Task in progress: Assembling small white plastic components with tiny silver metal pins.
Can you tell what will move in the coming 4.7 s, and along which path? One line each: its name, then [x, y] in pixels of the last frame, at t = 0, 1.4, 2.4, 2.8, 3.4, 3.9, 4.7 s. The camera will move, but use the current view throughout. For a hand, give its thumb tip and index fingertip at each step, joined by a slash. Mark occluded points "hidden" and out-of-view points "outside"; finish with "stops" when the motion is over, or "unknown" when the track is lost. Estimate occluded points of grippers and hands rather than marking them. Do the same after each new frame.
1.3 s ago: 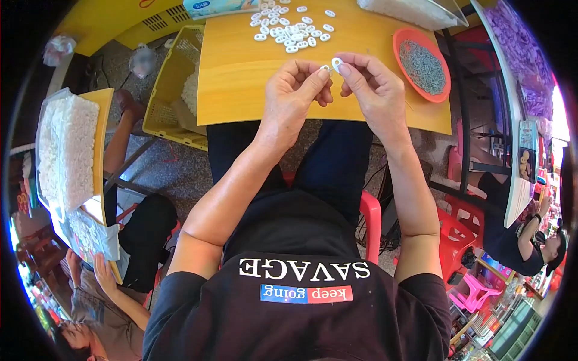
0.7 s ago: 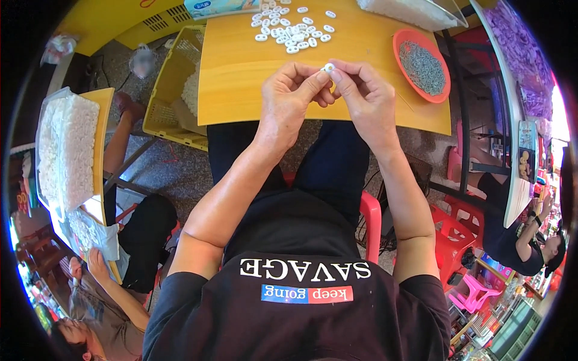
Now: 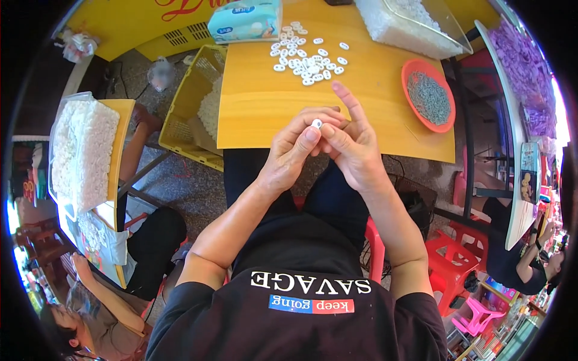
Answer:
handful of white plastic pieces: hidden [401, 7] [401, 7] [401, 7] [403, 7] outside outside
left hand: [314, 127]/[333, 124] [319, 116]/[314, 71] outside outside [398, 2]/[388, 6] outside outside
right hand: [328, 129]/[335, 88] [318, 113]/[317, 95] [456, 5]/[438, 6] outside/[423, 18] outside/[391, 12] outside outside

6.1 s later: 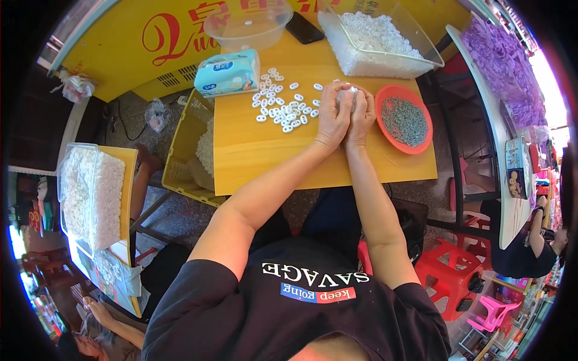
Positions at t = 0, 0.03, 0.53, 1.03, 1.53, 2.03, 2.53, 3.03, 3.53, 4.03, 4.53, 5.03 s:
handful of white plastic pieces: [350, 97] [348, 98] [345, 99] [343, 99] [343, 102] [341, 110] [334, 122] [331, 120] stops
left hand: [347, 95]/[345, 88] [348, 95]/[346, 89] [347, 90]/[349, 83] [349, 89]/[351, 86] [356, 93]/[354, 82] [370, 96]/[360, 77] [372, 98]/[366, 80] [312, 75]/[315, 72] [298, 88]/[302, 83] [295, 92]/[299, 87] [297, 100]/[297, 94] [292, 100]/[295, 96]
right hand: [359, 92]/[351, 89] [360, 93]/[352, 89] [363, 87]/[354, 86] [366, 86]/[360, 85] [365, 87]/[359, 84] [367, 90]/[362, 83] [362, 87]/[356, 85] [353, 86]/[344, 80] [345, 88]/[337, 82] [339, 89]/[333, 83] [337, 90]/[331, 85] [325, 90]/[324, 88]

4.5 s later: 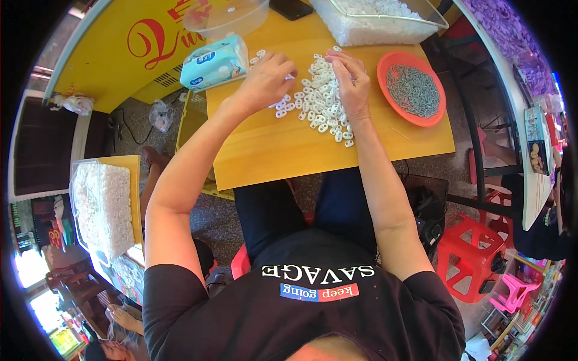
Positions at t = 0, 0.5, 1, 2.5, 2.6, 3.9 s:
left hand: [292, 80]/[292, 73] [288, 81]/[289, 75] [283, 119]/[285, 114] [307, 135]/[307, 132] [307, 136]/[307, 132] [342, 147]/[344, 143]
right hand: [334, 63]/[327, 59] [322, 66]/[321, 63] [325, 54]/[323, 50] [356, 153]/[357, 147] [356, 153]/[357, 147] [353, 148]/[351, 142]

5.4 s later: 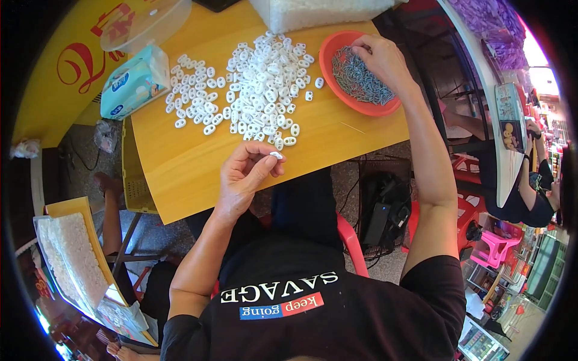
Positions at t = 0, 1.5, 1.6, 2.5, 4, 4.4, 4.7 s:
white oval plastic piece: [276, 155] hidden hidden [269, 141] [269, 142] [266, 141] [263, 140]
tiny silver metal pin: hidden hidden hidden [332, 87] [276, 141] [269, 139] [268, 142]
right hand: [357, 48]/[358, 45] [345, 53]/[350, 50] [343, 54]/[349, 52] [336, 76]/[327, 68] [278, 136]/[278, 133] [273, 137]/[274, 137] [272, 142]/[275, 139]

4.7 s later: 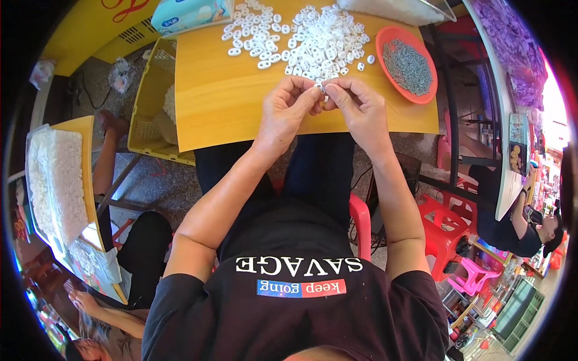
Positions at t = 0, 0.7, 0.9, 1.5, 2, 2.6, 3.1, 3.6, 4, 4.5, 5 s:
white oval plastic piece: [319, 87] [312, 113] [308, 119] [303, 116] [307, 113] [308, 105] [311, 98] [311, 99] [309, 99] [299, 109] [252, 122]
tiny silver metal pin: [323, 89] [316, 114] [314, 120] [309, 116] [314, 112] [314, 104] [316, 99] hidden hidden hidden hidden
white oval plastic piece: [329, 97] [329, 97] [329, 97] [324, 97] [327, 94] [333, 96] [326, 93] [318, 96] [313, 96] [302, 104] [254, 120]
left hand: [317, 90]/[317, 90] [310, 118]/[309, 117] [307, 121]/[306, 121] [300, 117]/[300, 117] [303, 116]/[303, 111] [305, 108]/[305, 105] [309, 102]/[308, 99] [312, 102]/[309, 102] [310, 103]/[309, 104] [296, 113]/[306, 101] [254, 128]/[272, 120]
right hand: [329, 90]/[330, 90] [321, 116]/[324, 116] [346, 102]/[348, 96] [330, 104]/[338, 99] [331, 105]/[331, 102] [341, 102]/[338, 99] [332, 100]/[332, 86] [325, 101]/[324, 90] [320, 101]/[320, 92] [315, 108]/[312, 79] [270, 124]/[269, 88]

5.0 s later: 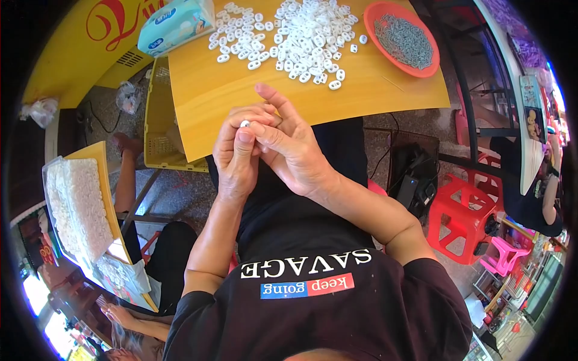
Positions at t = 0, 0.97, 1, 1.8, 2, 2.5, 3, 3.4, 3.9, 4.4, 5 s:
white oval plastic piece: [335, 85] [316, 86] [315, 86] [336, 83] [341, 89] [355, 76] [357, 77] [355, 68] [350, 72] [361, 75] [346, 73]
left hand: [247, 131]/[264, 120] [218, 119]/[214, 104] [227, 118]/[224, 104] [327, 90]/[325, 86] [333, 95]/[331, 93] [344, 86]/[345, 88] [342, 79]/[343, 78] [345, 71]/[339, 67] [342, 80]/[337, 73] [346, 92]/[349, 73] [337, 85]/[339, 79]
right hand: [261, 124]/[259, 89] [329, 90]/[332, 86] [328, 89]/[331, 84] [341, 90]/[338, 85] [344, 96]/[345, 90] [357, 92]/[363, 81] [358, 89]/[361, 76] [361, 83]/[357, 71] [355, 84]/[354, 82] [364, 80]/[359, 82] [394, 22]/[395, 20]

